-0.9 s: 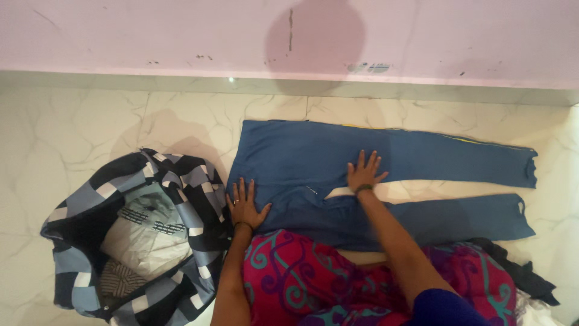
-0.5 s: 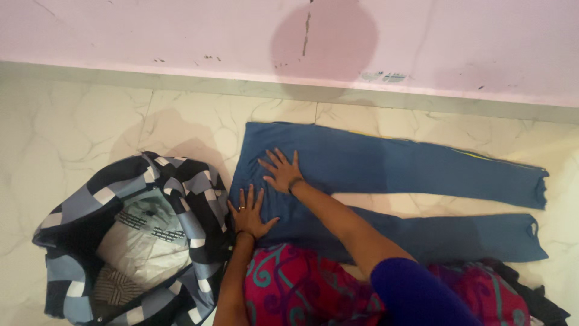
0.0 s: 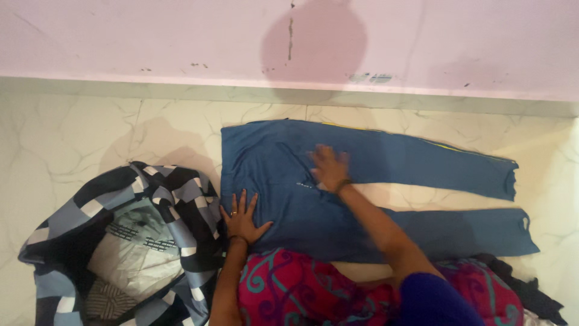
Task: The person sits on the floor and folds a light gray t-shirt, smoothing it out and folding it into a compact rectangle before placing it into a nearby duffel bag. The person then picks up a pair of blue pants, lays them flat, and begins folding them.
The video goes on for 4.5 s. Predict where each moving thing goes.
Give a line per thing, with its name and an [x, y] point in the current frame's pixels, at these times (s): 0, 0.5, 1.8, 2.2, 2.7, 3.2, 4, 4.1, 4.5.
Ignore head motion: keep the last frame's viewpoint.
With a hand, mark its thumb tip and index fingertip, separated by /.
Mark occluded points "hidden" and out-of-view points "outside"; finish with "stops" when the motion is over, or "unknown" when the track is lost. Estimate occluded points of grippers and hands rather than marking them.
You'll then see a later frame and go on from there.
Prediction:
blue pants with yellow trim: [353, 174] [353, 174] [379, 227] [388, 227] [381, 225] [387, 214] [403, 224] [401, 223] [395, 224]
left hand: [271, 225]/[255, 194] [270, 224]/[256, 195] [259, 228]/[241, 211] [255, 231]/[241, 222] [244, 242]/[230, 235] [239, 236]/[224, 224] [230, 228]/[215, 230] [230, 226]/[215, 230] [236, 228]/[218, 230]
right hand: [315, 170]/[314, 151] [427, 160]/[448, 154] [379, 249]/[376, 242] [415, 239]/[415, 232] [428, 211]/[426, 200] [434, 163]/[428, 141] [553, 214]/[556, 210] [546, 236]/[550, 232] [533, 228]/[546, 235]

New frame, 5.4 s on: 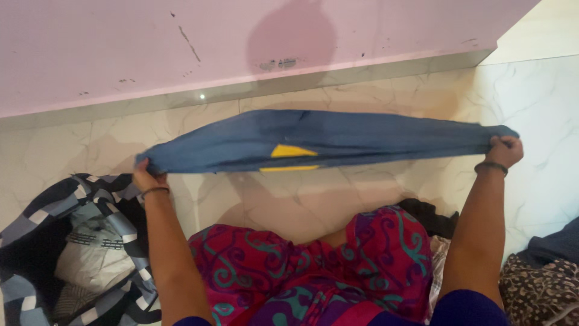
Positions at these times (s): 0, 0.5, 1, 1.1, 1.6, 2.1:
blue pants with yellow trim: [317, 139] [318, 166] [320, 164] [319, 164] [320, 168] [319, 171]
left hand: [145, 157]/[145, 152] [194, 180]/[194, 184] [202, 169]/[195, 165] [201, 167]/[188, 162] [189, 166]/[179, 168] [199, 176]/[196, 184]
right hand: [492, 135]/[503, 130] [457, 171]/[457, 171] [426, 163]/[430, 168] [425, 164]/[426, 171] [436, 161]/[433, 164] [445, 176]/[443, 181]

